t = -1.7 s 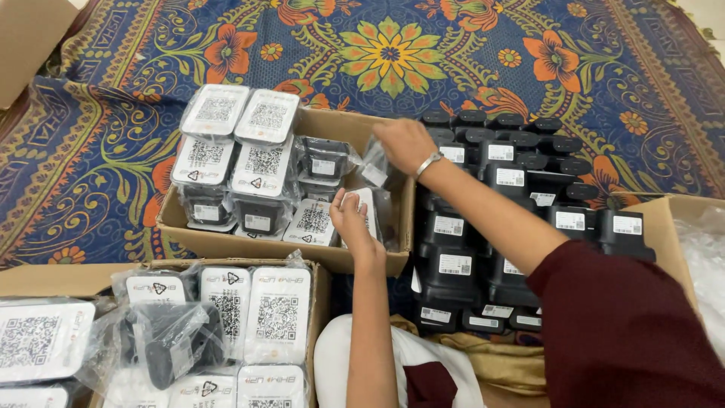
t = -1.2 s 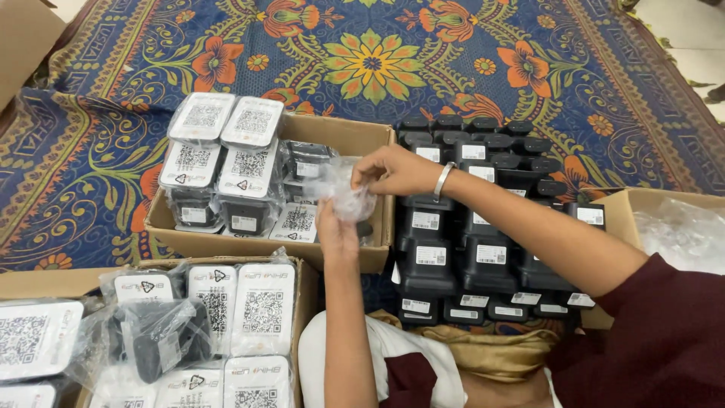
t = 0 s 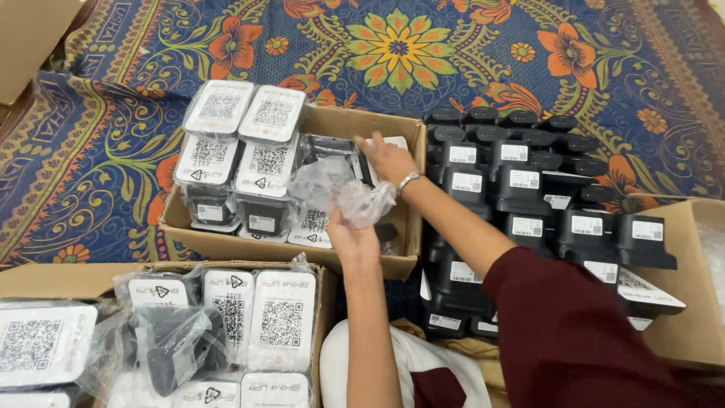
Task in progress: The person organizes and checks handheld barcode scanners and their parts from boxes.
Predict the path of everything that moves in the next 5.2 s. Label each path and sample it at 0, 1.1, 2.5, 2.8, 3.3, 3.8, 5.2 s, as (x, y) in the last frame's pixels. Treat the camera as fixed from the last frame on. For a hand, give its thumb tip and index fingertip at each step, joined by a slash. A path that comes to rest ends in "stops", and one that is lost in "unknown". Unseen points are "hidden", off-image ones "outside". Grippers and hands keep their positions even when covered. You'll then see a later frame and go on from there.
black QR-code device with white labels: (379, 159) (660, 341) (617, 182) (595, 203) (585, 211) (578, 205) (575, 189)
clear plastic bag: (343, 193) (590, 306) (516, 244) (517, 246) (518, 249) (521, 252) (524, 253)
left hand: (344, 208)/(335, 189) (580, 305)/(577, 283) (508, 240)/(508, 224) (508, 243)/(509, 227) (509, 244)/(509, 228) (514, 246)/(514, 231) (516, 241)/(514, 228)
right hand: (376, 170)/(357, 143) (637, 376)/(674, 321) (606, 199)/(641, 168) (613, 195)/(590, 181) (602, 202)/(569, 186) (607, 214)/(570, 189) (581, 192)/(568, 170)

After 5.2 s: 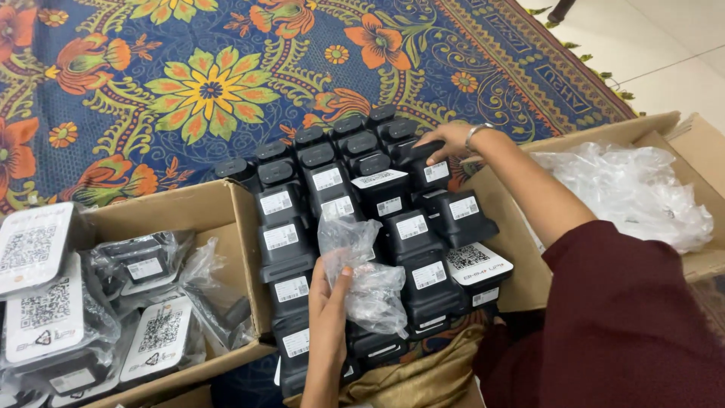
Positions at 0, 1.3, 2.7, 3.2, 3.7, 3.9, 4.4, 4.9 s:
black QR-code device with white labels: (428, 164) (432, 183) stops
clear plastic bag: (362, 275) (572, 255) hidden hidden hidden hidden hidden hidden
black QR-code device with white labels: (217, 314) (217, 314) (217, 314) (183, 303) (221, 297) (214, 286) (196, 310) (441, 319)
clear plastic bag: (210, 292) (210, 292) (210, 292) (184, 282) (211, 280) (199, 265) (179, 280) (432, 300)
left hand: (347, 268)/(348, 250) (579, 287)/(581, 250) (434, 286)/(441, 250) (194, 303)/(163, 285) (221, 277)/(206, 277) (205, 270)/(193, 277) (168, 314)/(189, 284) (406, 350)/(394, 309)
right hand: (430, 168)/(414, 149) (550, 256)/(554, 236) (489, 305)/(490, 290) (212, 393)/(186, 360) (236, 341)/(232, 318) (240, 339)/(231, 319) (242, 397)/(216, 359) (440, 371)/(441, 321)

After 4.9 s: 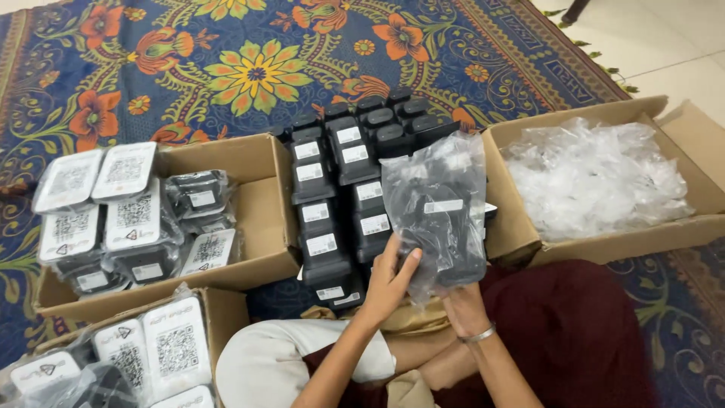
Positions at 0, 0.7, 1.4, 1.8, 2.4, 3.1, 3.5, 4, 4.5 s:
black QR-code device with white labels: (442, 224) (455, 253) (405, 230) (457, 270) (430, 278) (466, 249) (425, 274) (394, 252) (376, 228)
clear plastic bag: (436, 213) (456, 244) (405, 228) (447, 270) (409, 272) (386, 232) (436, 320) (428, 254) (353, 181)
left hand: (413, 249)/(407, 224) (437, 292)/(428, 240) (398, 260)/(394, 247) (418, 281)/(423, 255) (373, 262)/(383, 249) (366, 250)/(352, 202) (436, 302)/(411, 220) (423, 271)/(406, 234) (389, 246)/(361, 218)
right hand: (441, 276)/(445, 245) (446, 291)/(462, 259) (473, 270)/(470, 257) (485, 262)/(488, 235) (452, 276)/(456, 260) (503, 249)/(482, 237) (443, 239)/(438, 227) (426, 255)/(418, 221) (376, 271)/(387, 194)

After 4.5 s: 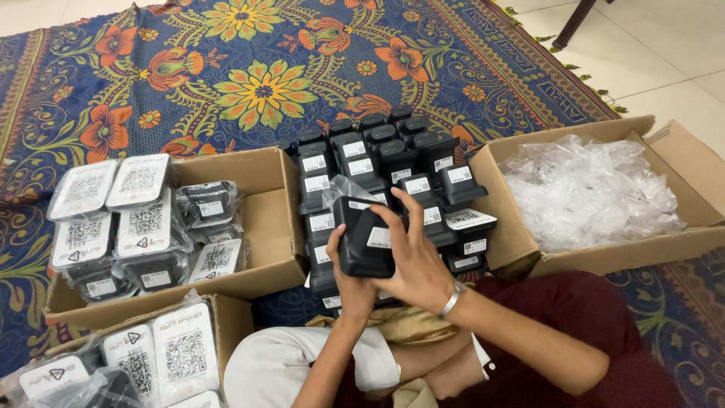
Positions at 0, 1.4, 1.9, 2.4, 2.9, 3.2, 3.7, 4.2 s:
black QR-code device with white labels: (367, 238) (320, 229) (325, 223) (325, 224) (321, 228) (322, 230) (325, 235) (326, 236)
clear plastic bag: (346, 193) (319, 180) (319, 177) (319, 177) (315, 181) (316, 181) (321, 181) (323, 179)
black QR-code device with white labels: (398, 164) (398, 164) (399, 163) (393, 155) (398, 129) (395, 140) (391, 143) (389, 147)
left hand: (381, 257)/(353, 229) (281, 238)/(306, 215) (289, 231)/(311, 208) (289, 231)/(310, 207) (285, 235)/(306, 211) (287, 236)/(306, 212) stops
right hand: (368, 280)/(378, 204) (345, 245)/(323, 175) (388, 183)/(416, 152) (386, 166)/(419, 140) (395, 138)/(431, 109) (393, 149)/(422, 117) (387, 146)/(419, 120) (378, 158)/(409, 124)

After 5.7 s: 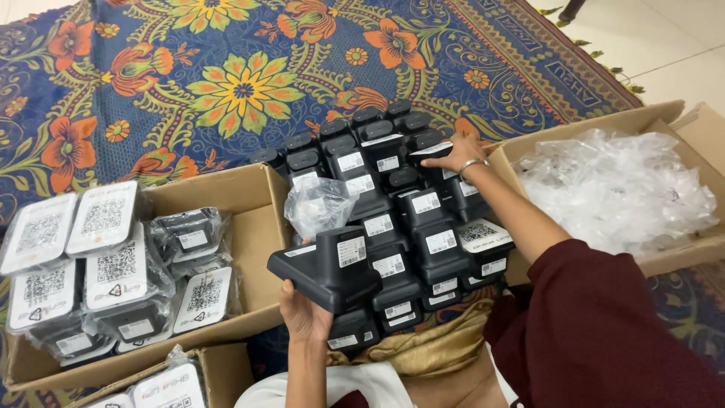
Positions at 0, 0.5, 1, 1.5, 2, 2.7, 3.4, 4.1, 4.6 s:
black QR-code device with white labels: (436, 159) (453, 127) (441, 125) (436, 132) stops
black QR-code device with white labels: (326, 269) (329, 270) (335, 276) (337, 279) (342, 276) (341, 269) (345, 250) (402, 161) (409, 160)
clear plastic bag: (318, 206) (323, 207) (328, 204) (330, 204) (333, 200) (328, 203) (329, 235) (299, 221) (300, 218)
black QR-code device with white labels: (385, 154) (385, 154) (385, 154) (385, 154) (390, 147) (384, 141) stops
left hand: (289, 283)/(308, 242) (293, 282)/(311, 244) (296, 285)/(316, 248) (299, 285)/(317, 250) (304, 283)/(322, 245) (304, 279)/(318, 235) (323, 279)/(323, 238) (292, 259)/(285, 231) (292, 258)/(286, 228)
right hand: (425, 170)/(453, 144) (434, 130)/(456, 113) (426, 127)/(439, 118) (418, 133)/(428, 117) (384, 154)/(376, 134) (369, 155)/(360, 135) (372, 276)/(334, 205) (432, 164)/(408, 130) (424, 170)/(394, 142)

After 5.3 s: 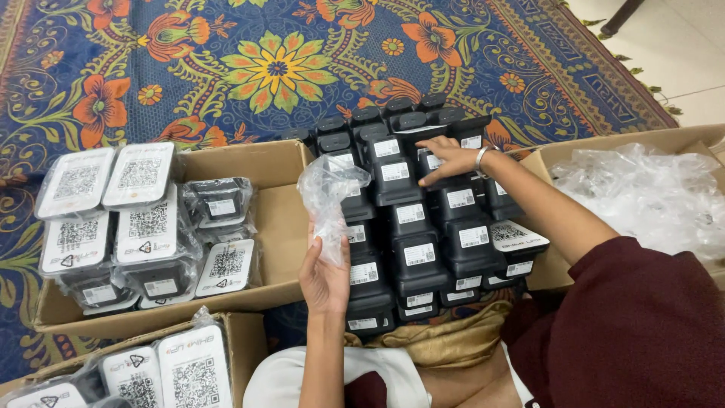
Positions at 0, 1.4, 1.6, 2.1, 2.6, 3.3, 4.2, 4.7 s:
clear plastic bag: (331, 202) (587, 231) (626, 235) (557, 233) hidden hidden hidden hidden
black device wrapped in clear plastic: (220, 203) (220, 203) (220, 203) (220, 203) (220, 203) (220, 203) (229, 204) (231, 168)
left hand: (320, 240)/(314, 209) (569, 262)/(586, 234) (608, 246)/(625, 219) (558, 259)/(552, 240) (567, 264)/(568, 243) (374, 260)/(373, 230) (263, 200)/(225, 179) (223, 179)/(201, 191)
right hand: (429, 188)/(419, 142) (579, 249)/(587, 234) (631, 239)/(647, 212) (585, 236)/(604, 216) (614, 231)/(622, 214) (448, 326)/(446, 298) (303, 299)/(305, 294) (290, 289)/(294, 279)

